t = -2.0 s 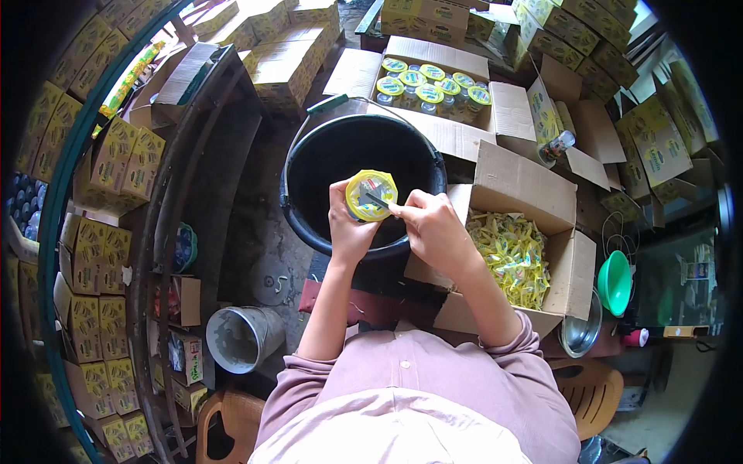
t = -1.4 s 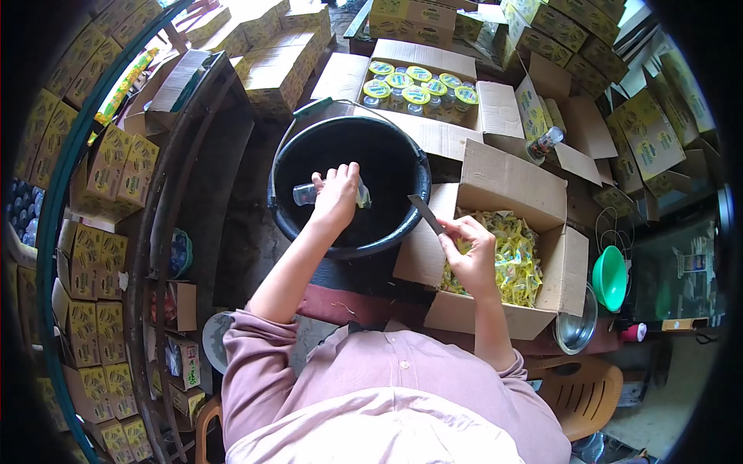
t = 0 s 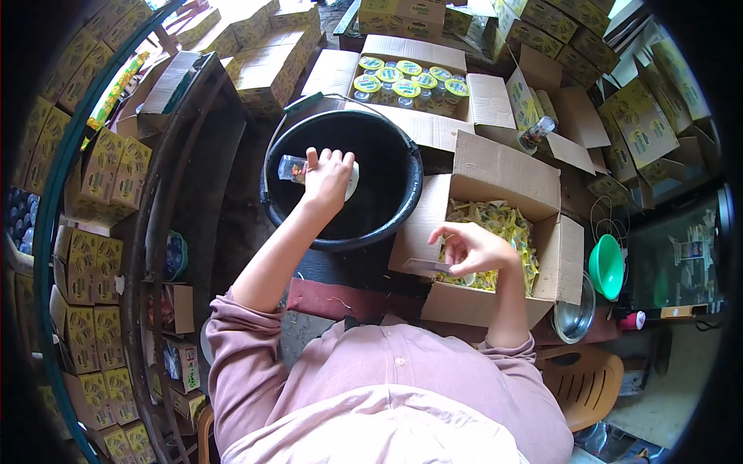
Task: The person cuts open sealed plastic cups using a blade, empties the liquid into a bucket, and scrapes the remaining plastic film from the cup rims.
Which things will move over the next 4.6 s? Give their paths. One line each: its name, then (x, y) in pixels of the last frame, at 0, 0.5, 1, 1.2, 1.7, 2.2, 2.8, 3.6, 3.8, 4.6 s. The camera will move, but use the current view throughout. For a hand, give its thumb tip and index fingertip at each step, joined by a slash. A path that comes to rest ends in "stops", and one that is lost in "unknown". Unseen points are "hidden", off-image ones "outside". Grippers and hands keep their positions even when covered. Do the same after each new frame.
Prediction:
clear plastic cup with yellow film lid: (316, 173) (307, 178) (331, 195) (325, 197) (348, 184) (354, 180) (361, 197) (363, 194) (362, 191) (364, 184)
flat metal blade: (427, 266) (433, 257) (487, 201) (465, 195) (425, 185) (430, 180) (380, 183) (386, 178) (385, 177) (390, 173)
left hand: (330, 189)/(346, 160) (321, 193)/(336, 165) (345, 218)/(332, 193) (340, 215)/(331, 184) (359, 201)/(337, 177) (360, 194)/(349, 173) (380, 210)/(349, 174) (377, 206)/(346, 173) (377, 206)/(348, 173) (376, 199)/(356, 172)
right hand: (453, 272)/(431, 245) (460, 264)/(431, 229) (482, 225)/(485, 207) (464, 217)/(467, 201) (425, 203)/(431, 183) (429, 199)/(435, 182) (410, 186)/(400, 178) (407, 190)/(396, 177) stops

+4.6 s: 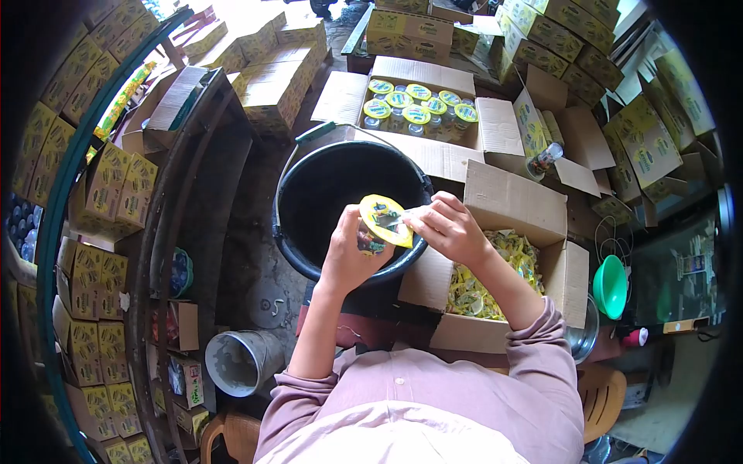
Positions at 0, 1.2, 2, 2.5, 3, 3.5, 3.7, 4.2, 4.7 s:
clear plastic cup with yellow film lid: (380, 226) (414, 243) (521, 300) (537, 289) (536, 285) (540, 283) (540, 285) (533, 278) (535, 284)
flat metal blade: (406, 216) (455, 234) (562, 287) (576, 288) (572, 276) (576, 284) (574, 285) (570, 273) (559, 279)
left hand: (392, 240)/(373, 215) (420, 272)/(410, 220) (524, 323)/(522, 282) (536, 305)/(538, 267) (536, 306)/(536, 265) (543, 304)/(544, 262) (540, 301)/(545, 263) (537, 304)/(531, 263) (535, 300)/(538, 266)
right hand: (421, 228)/(409, 221) (467, 235)/(465, 214) (553, 300)/(571, 288) (575, 289)/(594, 273) (567, 283)/(588, 270) (579, 283)/(609, 260) (579, 285)/(610, 264) (579, 277)/(589, 268) (572, 290)/(573, 282)

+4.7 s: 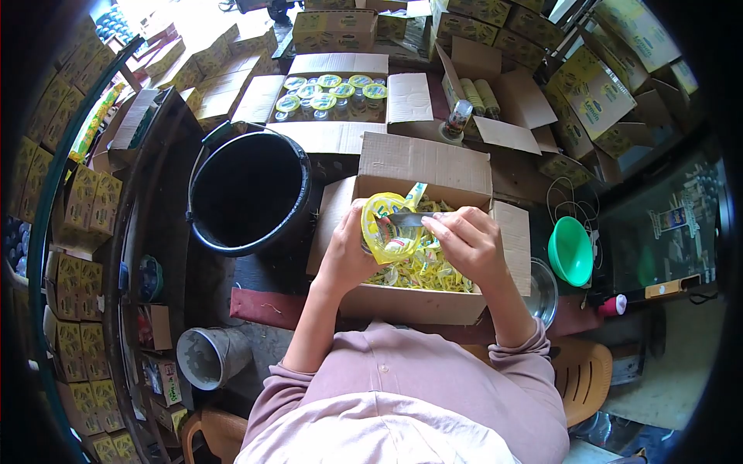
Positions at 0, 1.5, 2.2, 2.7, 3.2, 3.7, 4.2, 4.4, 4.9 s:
clear plastic cup with yellow film lid: (388, 230) (403, 237) (403, 233) (406, 232) (406, 243) (406, 248) (406, 228) (406, 230) (410, 232)
flat metal blade: (410, 219) (413, 226) (415, 226) (414, 225) (416, 231) (426, 222) (433, 211) (434, 212) (437, 217)
left hand: (397, 250)/(381, 208) (412, 266)/(403, 215) (407, 261)/(393, 203) (407, 259)/(399, 208) (414, 271)/(425, 234) (407, 271)/(433, 238) (424, 254)/(419, 218) (420, 257)/(415, 221) (416, 261)/(417, 225)
right hand: (438, 233)/(430, 221) (439, 236)/(434, 225) (444, 238)/(436, 226) (439, 234)/(432, 225) (440, 234)/(426, 223) (442, 221)/(437, 198) (446, 213)/(440, 182) (444, 217)/(439, 187) (447, 222)/(439, 195)

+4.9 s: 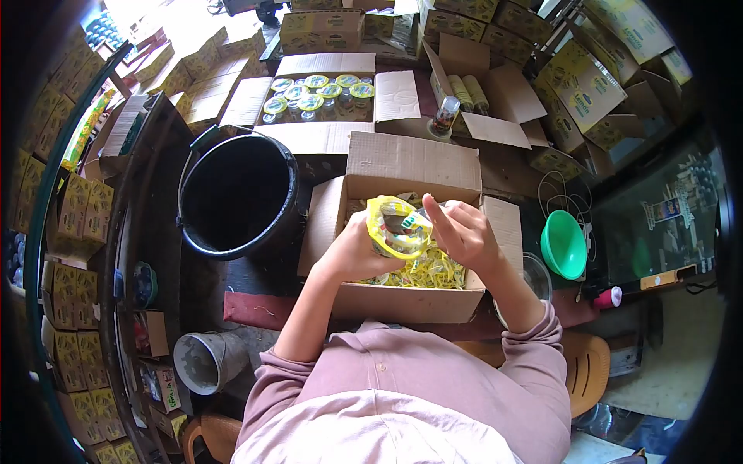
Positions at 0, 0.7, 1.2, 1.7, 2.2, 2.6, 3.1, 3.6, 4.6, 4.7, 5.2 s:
clear plastic cup with yellow film lid: (396, 231) (397, 259) (388, 256) (391, 253) (387, 235) (388, 229) (388, 232) (374, 225) (370, 231) (373, 231) (363, 225)
flat metal blade: (423, 215) (426, 218) (421, 219) (407, 224) (422, 229) (434, 234) (424, 234) stops
left hand: (403, 259)/(403, 223) (392, 293)/(418, 279) (354, 260)/(431, 260) (353, 249)/(439, 258) (381, 265)/(384, 211) (385, 255)/(389, 206) (382, 254)/(403, 218) (366, 246)/(382, 212) (361, 253)/(377, 225) (366, 256)/(381, 226) (359, 252)/(364, 217)
right hand: (433, 220)/(423, 192) (428, 228)/(421, 205) (423, 228)/(422, 199) (418, 232)/(416, 215) (476, 240)/(460, 214) (449, 245)/(449, 228) (402, 249)/(401, 243) (434, 250)/(434, 245) (440, 247)/(441, 251) (438, 246)/(440, 250) (436, 243)/(437, 245)

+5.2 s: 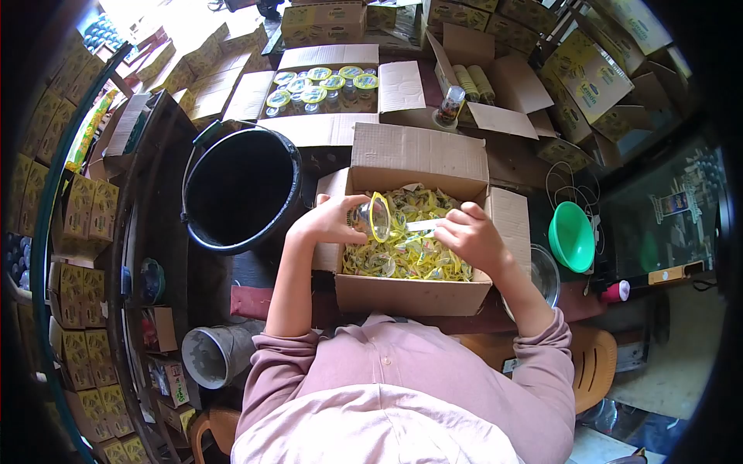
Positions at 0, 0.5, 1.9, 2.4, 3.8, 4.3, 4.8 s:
flat metal blade: (425, 225) (460, 215) (418, 194) (408, 201) (403, 196) (399, 197) (405, 191)
left hand: (364, 244)/(369, 209) (384, 247)/(379, 198) (382, 232)/(366, 194) (396, 246)/(365, 199) (400, 266)/(379, 204) (390, 261)/(381, 203) (391, 255)/(389, 202)
right hand: (442, 235)/(443, 237) (464, 219)/(458, 203) (418, 211)/(421, 201) (407, 217)/(413, 210) (409, 215)/(411, 204) (408, 216)/(406, 203) (410, 211)/(412, 201)

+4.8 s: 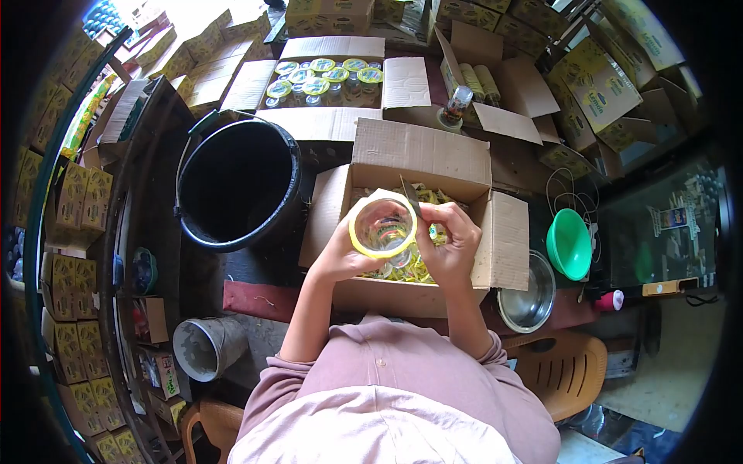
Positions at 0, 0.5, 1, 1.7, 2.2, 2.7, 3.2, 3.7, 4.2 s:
flat metal blade: (411, 197) (415, 215) (413, 208) (409, 204) (410, 208) (413, 212) (413, 229) (412, 216) (422, 219)
left hand: (393, 263)/(394, 207) (395, 252)/(383, 194) (397, 257)/(390, 204) (401, 255)/(386, 202) (397, 267)/(394, 213) (392, 267)/(389, 216) (392, 263)/(387, 212) (392, 269)/(387, 214) (398, 273)/(393, 217)
right hand: (415, 218)/(418, 209) (416, 228)/(421, 221) (416, 228)/(420, 221) (411, 224)/(416, 215) (414, 227)/(417, 218) (414, 230)/(418, 223) (415, 242)/(419, 238) (414, 236)/(419, 229) (424, 238)/(430, 233)

